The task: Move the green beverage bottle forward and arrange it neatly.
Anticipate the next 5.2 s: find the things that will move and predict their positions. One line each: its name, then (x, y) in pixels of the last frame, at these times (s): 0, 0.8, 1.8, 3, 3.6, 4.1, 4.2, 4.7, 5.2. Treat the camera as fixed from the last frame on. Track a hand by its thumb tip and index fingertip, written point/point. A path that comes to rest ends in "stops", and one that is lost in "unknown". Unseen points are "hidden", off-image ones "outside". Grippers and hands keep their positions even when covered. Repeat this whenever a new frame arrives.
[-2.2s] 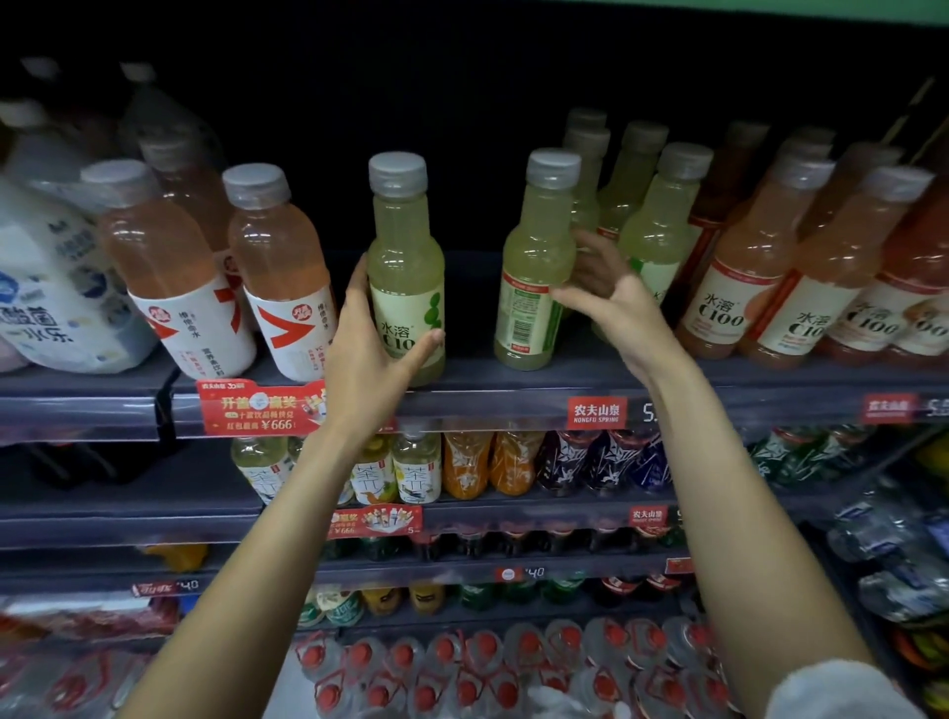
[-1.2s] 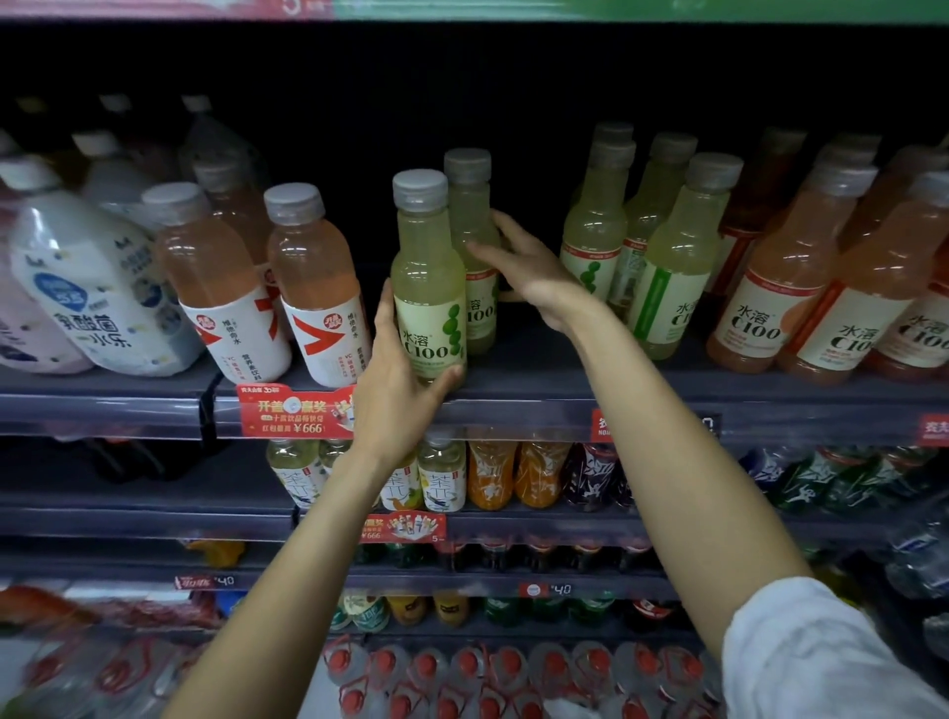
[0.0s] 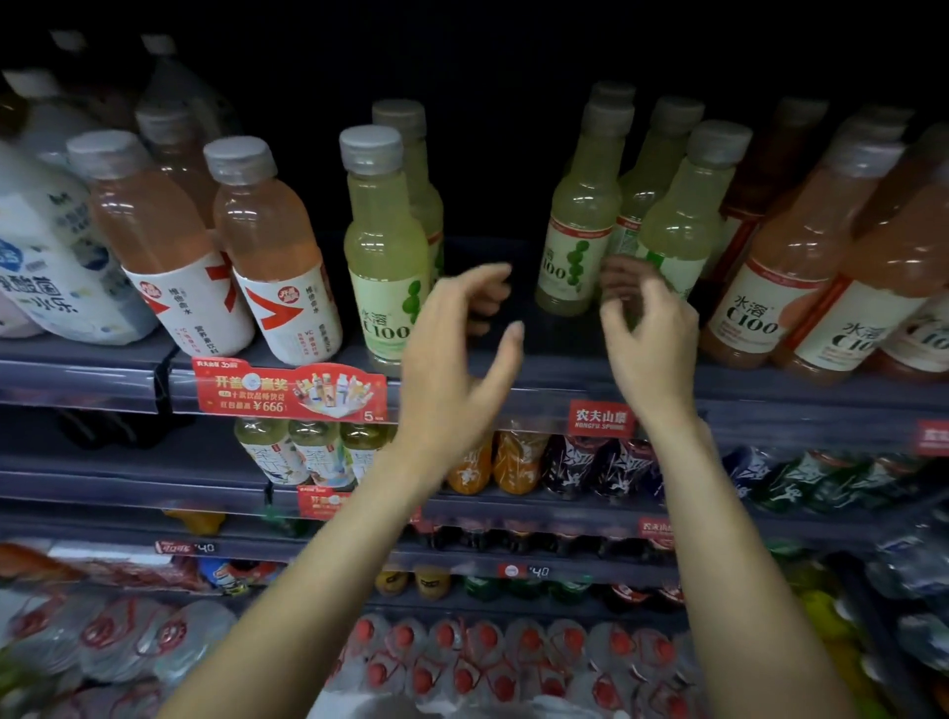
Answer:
green C100 drink bottle: (584, 211) (554, 247) (487, 261) stops
green C100 drink bottle: (684, 230) (684, 230) (684, 230) (586, 232) (518, 220) (510, 213) stops
green C100 drink bottle: (605, 107) (605, 107) (605, 107) (605, 107) (605, 107) (605, 107) (605, 107) (605, 107) (599, 190)
left hand: (518, 319)/(499, 265) (574, 313)/(505, 252) (512, 338)/(429, 258) (505, 300)/(450, 227) stops
right hand: (610, 294)/(607, 269) (600, 301)/(611, 252) (483, 295)/(493, 226) (558, 214)/(605, 180) (517, 191)/(520, 185) (509, 194)/(509, 187) (530, 193)/(530, 183) (623, 253)/(631, 225) (568, 211)/(617, 196)

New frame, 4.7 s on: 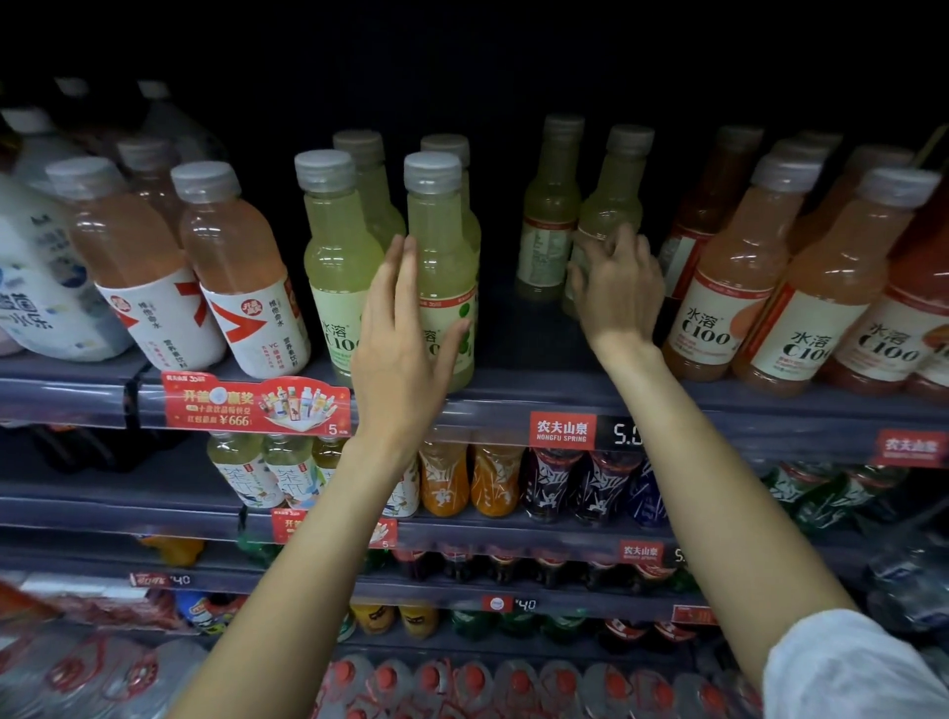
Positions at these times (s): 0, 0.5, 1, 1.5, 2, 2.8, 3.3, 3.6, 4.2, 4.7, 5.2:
green C100 drink bottle: (550, 211) (546, 207) (541, 256) (553, 272) (557, 281) (562, 281) (557, 278) (552, 276) (545, 276) stops
green C100 drink bottle: (609, 219) (609, 219) (609, 219) (609, 219) (609, 219) (609, 219) (625, 212) (624, 212) (598, 251) (592, 254) (553, 234)
left hand: (457, 306)/(399, 242) (457, 306)/(399, 240) (457, 308)/(399, 243) (498, 345)/(485, 301) (571, 353)/(495, 273) (559, 350)/(484, 270) stops
right hand: (580, 268)/(587, 243) (528, 231)/(575, 217) (520, 274)/(571, 217) (535, 305)/(556, 250) (552, 308)/(570, 268) (539, 313)/(573, 265) (586, 264)/(645, 236) (586, 249)/(643, 232) (588, 288)/(622, 220) (576, 249)/(598, 209) (548, 218)/(549, 203)

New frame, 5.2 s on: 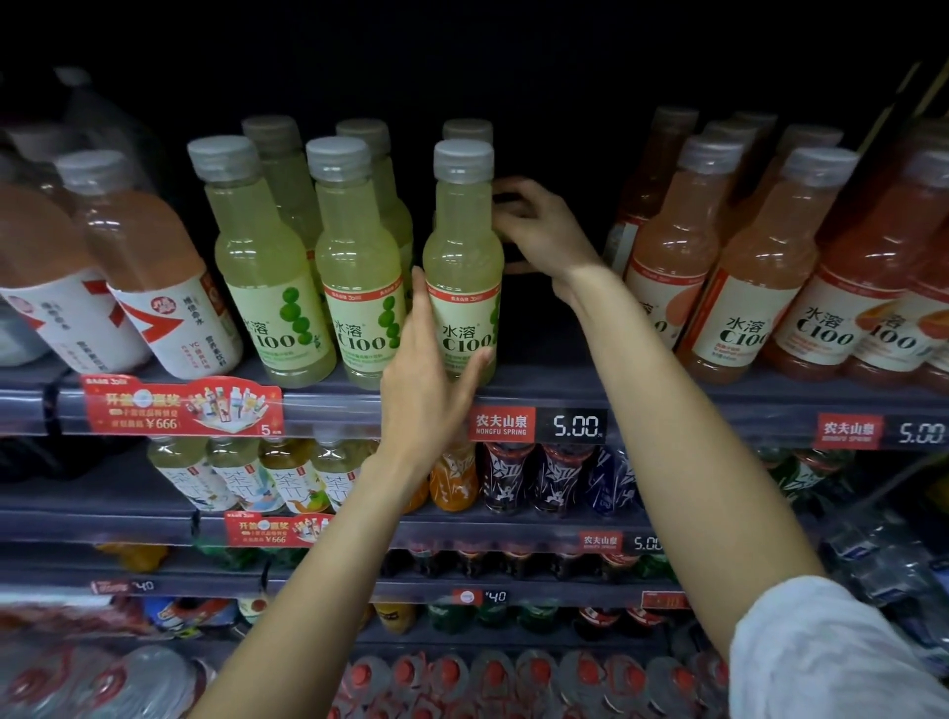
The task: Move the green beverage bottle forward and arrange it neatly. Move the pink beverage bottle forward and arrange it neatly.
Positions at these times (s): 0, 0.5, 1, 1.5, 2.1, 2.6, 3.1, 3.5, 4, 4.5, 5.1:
pink C100 drink bottle: (675, 252) (675, 252) (675, 252) (674, 253) (577, 262) (567, 263) (564, 264) stops
pink C100 drink bottle: (762, 265) (762, 265) (762, 265) (762, 265) (762, 265) (762, 265) (762, 265) (760, 264) (649, 243) (605, 241) (581, 227)
left hand: (491, 341)/(409, 265) (485, 345)/(407, 271) (626, 319)/(590, 260) (698, 305)/(629, 234) (586, 320)/(520, 269) (577, 326)/(512, 262) (586, 318)/(509, 262) stops
right hand: (477, 205)/(481, 190) (500, 228)/(511, 200) (721, 321)/(717, 291) (748, 322)/(743, 286) (572, 301)/(591, 232) (562, 298)/(580, 233) (657, 310)/(659, 275) (733, 301)/(803, 280) (620, 274)/(680, 213) (608, 233)/(618, 182) (569, 212)/(570, 198)

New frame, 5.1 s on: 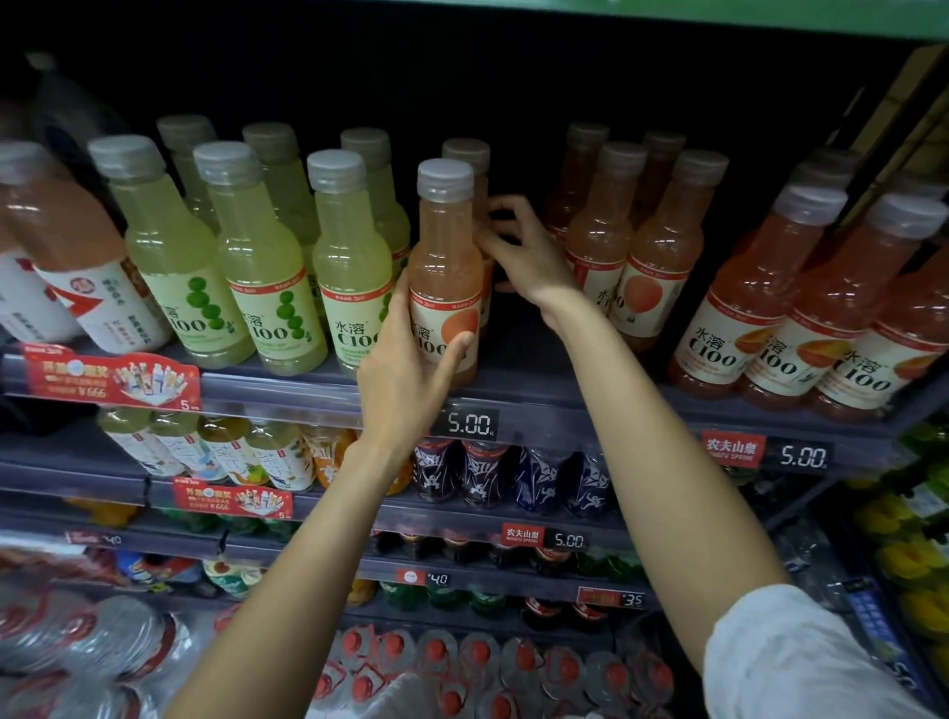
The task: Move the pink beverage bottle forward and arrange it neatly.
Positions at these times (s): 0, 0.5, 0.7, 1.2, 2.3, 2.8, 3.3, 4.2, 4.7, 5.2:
pink C100 drink bottle: (599, 237) (599, 237) (599, 237) (605, 239) (556, 281) (568, 283) (567, 281) (574, 275) (580, 275) (585, 273)
pink C100 drink bottle: (664, 252) (664, 252) (664, 252) (670, 245) (674, 248) (671, 253) (645, 257) (606, 227) (633, 177) (633, 177)
pink C100 drink bottle: (652, 175) (652, 175) (652, 175) (652, 175) (652, 175) (652, 175) (652, 175) (652, 175) (652, 175) (656, 214)
left hand: (470, 325)/(406, 266) (463, 327)/(395, 269) (497, 332)/(474, 289) (618, 284)/(570, 210) (536, 320)/(493, 254) (568, 319)/(521, 228) stops
right hand: (470, 222)/(482, 207) (545, 256)/(554, 232) (615, 281)/(622, 258) (637, 303)/(663, 246) (540, 294)/(555, 238) (640, 266)/(656, 214) (613, 261)/(632, 215) (567, 245)/(573, 217) (573, 245)/(575, 219) (605, 244)/(666, 221)

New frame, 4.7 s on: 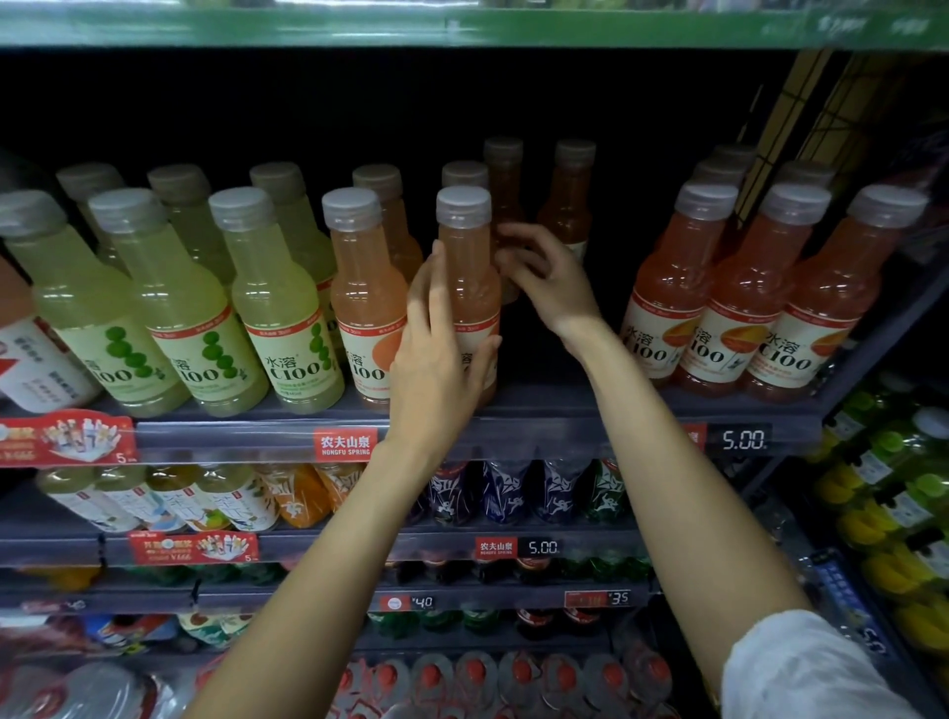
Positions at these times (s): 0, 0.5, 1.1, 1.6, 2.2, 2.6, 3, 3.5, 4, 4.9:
pink C100 drink bottle: (565, 215) (563, 221) (555, 265) (564, 327) (453, 382) (442, 368) (471, 371) (513, 335) (568, 278) (559, 297)
pink C100 drink bottle: (503, 200) (503, 200) (503, 200) (503, 200) (503, 200) (506, 219) (545, 256) (548, 256) (540, 245) (527, 229)
left hand: (495, 330)/(433, 245) (494, 330)/(434, 247) (495, 326)/(431, 255) (583, 356)/(516, 284) (485, 388)/(406, 318) (479, 388)/(400, 321) (508, 389)/(430, 319) (546, 357)/(462, 283) (598, 304)/(525, 238) (485, 320)/(420, 266)
right hand: (498, 257)/(499, 231) (535, 251)/(591, 225) (533, 308)/(593, 249) (541, 372)/(573, 285) (518, 247)/(538, 223) (483, 249)/(520, 207) (531, 276)/(570, 226) (533, 276)/(561, 235) (599, 219)/(572, 218) (595, 254)/(582, 233)

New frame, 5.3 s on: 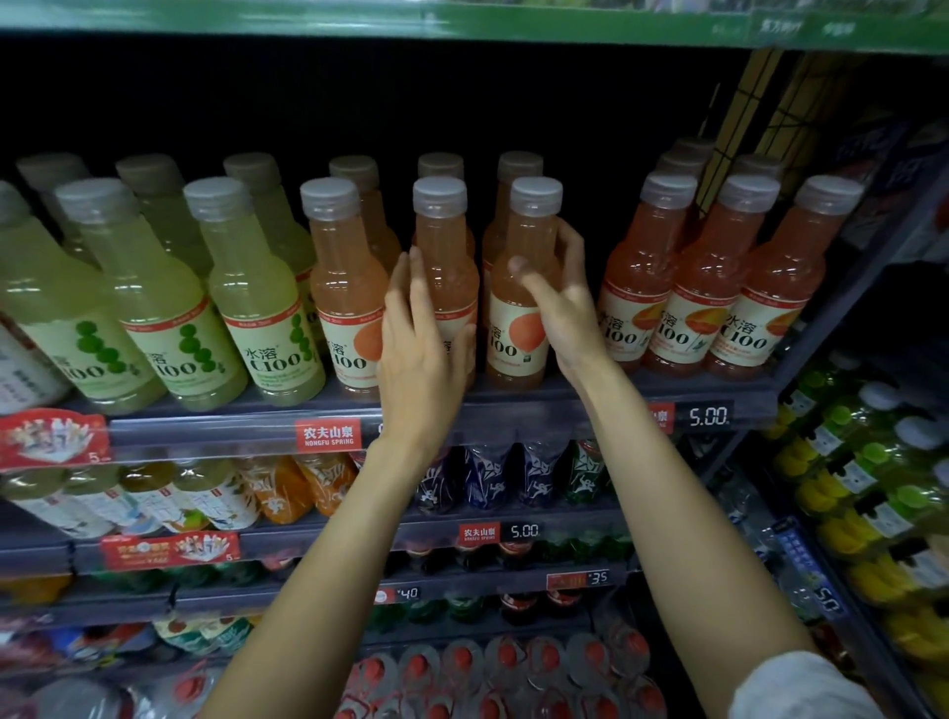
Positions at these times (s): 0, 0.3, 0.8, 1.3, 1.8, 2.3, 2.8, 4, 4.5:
red-orange C100 drink bottle: (780, 277) (780, 277) (780, 277) (783, 275) (802, 286) stops
red-orange C100 drink bottle: (710, 276) (710, 276) (710, 276) (710, 276) (710, 276) (710, 276) (698, 279) (880, 369) (886, 365)
red-orange C100 drink bottle: (750, 173) (750, 173) (750, 173) (750, 173) (750, 173) (750, 173) (751, 223) (746, 244) (733, 243)
left hand: (464, 317)/(408, 252) (462, 321)/(413, 264) (667, 310)/(617, 234) (734, 300)/(763, 267) (695, 303)/(718, 274) (730, 272)/(709, 203) (725, 273)/(737, 183) (792, 302)/(713, 253) (752, 273)/(702, 273)
right hand: (508, 266)/(537, 224) (523, 271)/(556, 232) (778, 324)/(798, 285) (768, 271)/(836, 244) (783, 274)/(849, 257) (831, 245)/(883, 208) (774, 224)/(778, 191) (813, 381)/(926, 348) (821, 372)/(930, 342)

